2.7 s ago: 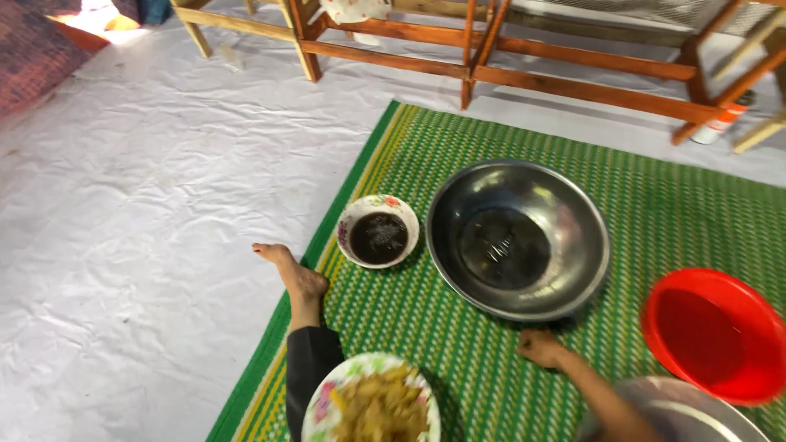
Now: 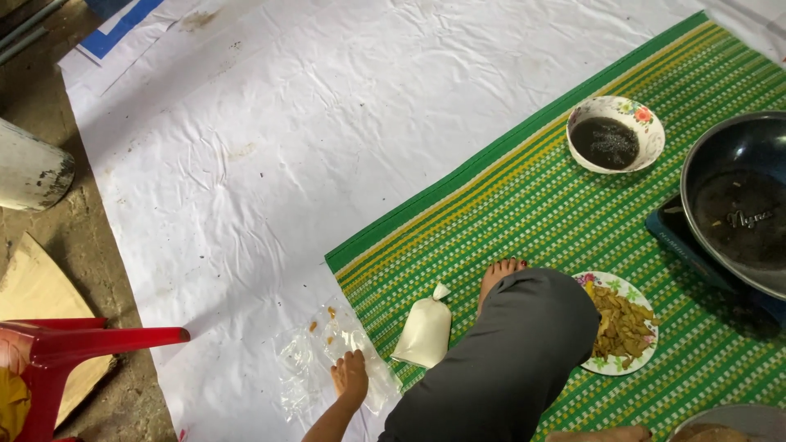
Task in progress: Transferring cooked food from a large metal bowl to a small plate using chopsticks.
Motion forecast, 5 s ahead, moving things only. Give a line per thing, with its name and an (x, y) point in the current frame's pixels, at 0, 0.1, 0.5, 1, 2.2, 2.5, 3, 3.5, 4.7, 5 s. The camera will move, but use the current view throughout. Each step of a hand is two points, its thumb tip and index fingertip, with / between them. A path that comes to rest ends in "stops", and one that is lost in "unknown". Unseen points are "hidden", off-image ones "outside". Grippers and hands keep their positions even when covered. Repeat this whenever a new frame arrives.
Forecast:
small clear plastic bag: (334, 341) (334, 344) (316, 345) (475, 257) (567, 263) (570, 265) (590, 285) (589, 283) (623, 282) (625, 282)
pair of wooden chopsticks: hidden hidden outside outside (725, 401) (681, 400) (642, 351) (628, 347) (639, 343) (643, 342)
left hand: (361, 364)/(361, 359) (364, 368)/(361, 361) (338, 346)/(340, 348) (480, 245)/(474, 239) (583, 277)/(597, 268) (586, 290)/(601, 274) (603, 314)/(614, 295) (614, 321)/(623, 303) (640, 302)/(648, 300) (639, 311)/(653, 299)

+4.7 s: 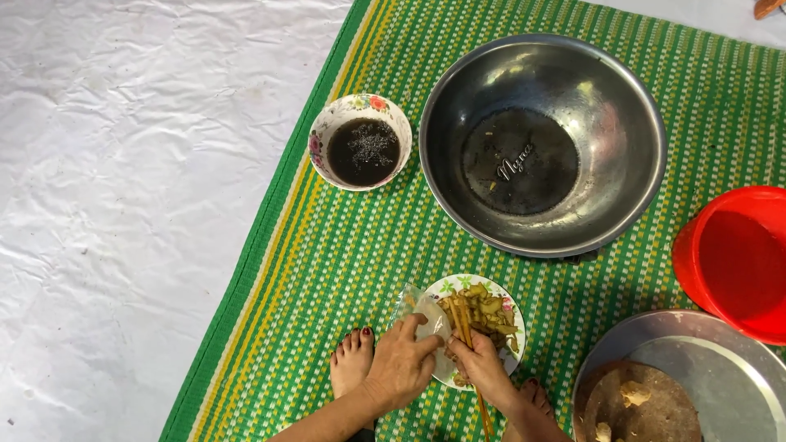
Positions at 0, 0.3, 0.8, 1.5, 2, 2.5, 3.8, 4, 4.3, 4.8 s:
small clear plastic bag: (421, 317) (423, 316) (426, 315) (429, 318) (388, 314) (399, 309) (398, 312) (399, 311) (397, 309) (392, 305)
pair of wooden chopsticks: (470, 359) (470, 359) (472, 361) (486, 360) (552, 376) (529, 374) (518, 359) (510, 364) (516, 364) (522, 340)
left hand: (430, 355)/(438, 344) (438, 359)/(443, 336) (421, 352)/(425, 352) (426, 340)/(441, 318) (408, 330)/(418, 316) (423, 337)/(436, 318) (435, 343)/(437, 306) (424, 344)/(440, 310) (420, 340)/(434, 308) (410, 331)/(429, 304)
right hand: (452, 341)/(449, 344) (448, 341)/(443, 343) (456, 340)/(451, 344) (469, 342)/(467, 338) (557, 367)/(535, 370) (530, 370)/(516, 370) (518, 356)/(504, 354) (506, 361)/(494, 357) (514, 359)/(501, 365) (525, 349)/(518, 338)

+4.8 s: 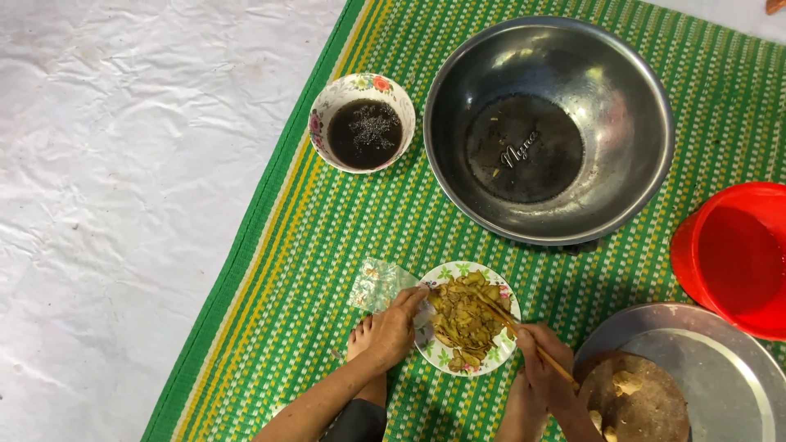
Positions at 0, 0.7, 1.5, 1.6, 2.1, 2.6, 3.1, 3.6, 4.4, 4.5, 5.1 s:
pair of wooden chopsticks: (518, 329) (529, 342) (491, 344) (492, 346) (522, 347) (556, 351) (508, 345) (503, 353) (531, 365) (516, 373) (547, 356)
left hand: (407, 316)/(427, 290) (413, 311)/(426, 291) (410, 318)/(427, 288) (413, 312)/(424, 282) (400, 312)/(415, 280) (405, 314)/(423, 288) (419, 330)/(437, 292) (410, 331)/(428, 299) stops
right hand: (521, 338)/(514, 327) (562, 328)/(530, 336) (488, 337)/(476, 337) (490, 337)/(476, 344) (515, 344)/(512, 336) (574, 339)/(542, 344) (513, 340)/(494, 336) (504, 356)/(491, 347) (541, 354)/(518, 366) (505, 367)/(499, 369) (578, 340)/(546, 351)

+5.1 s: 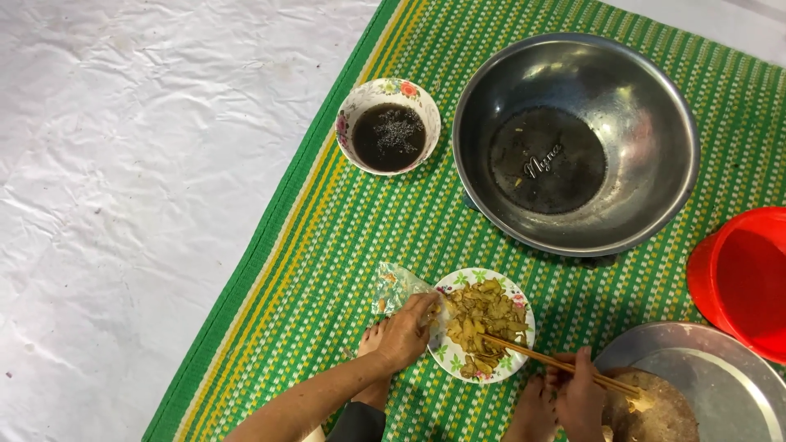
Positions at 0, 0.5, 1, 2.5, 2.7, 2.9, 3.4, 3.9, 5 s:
pair of wooden chopsticks: (559, 363) (515, 339) (560, 386) (556, 392) (554, 383) (548, 379) (540, 351) (534, 349) (553, 347)
left hand: (421, 330)/(436, 296) (426, 335)/(443, 298) (424, 329)/(440, 295) (418, 329)/(437, 295) (419, 328)/(437, 295) (418, 329)/(436, 295) (418, 327)/(435, 293) (428, 324)/(440, 291) (431, 311)/(432, 291)
right hand: (590, 349)/(557, 359) (525, 326)/(502, 332) (558, 374)/(548, 376) (548, 389)/(543, 384) (550, 386)/(546, 379) (537, 385)/(535, 374) (550, 347)/(534, 354) (539, 351)/(529, 349) (582, 339)/(549, 348)

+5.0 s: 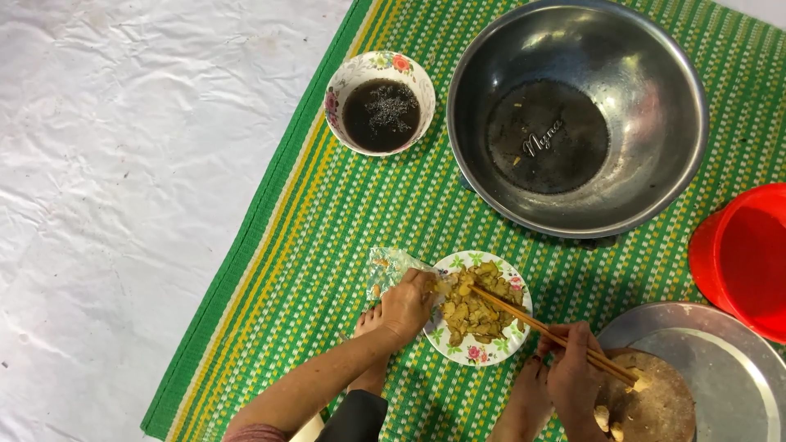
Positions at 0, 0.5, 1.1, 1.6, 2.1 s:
pair of wooden chopsticks: (553, 334) (496, 327) (541, 323) (547, 321) (525, 339)
left hand: (428, 297)/(428, 277) (422, 303)/(431, 278) (415, 306)/(426, 276) (413, 306)/(423, 277) (419, 307)/(428, 278)
right hand: (583, 326)/(549, 334) (501, 327)/(488, 327) (540, 324)/(530, 324) (548, 314)/(533, 317) (534, 333)/(517, 338)

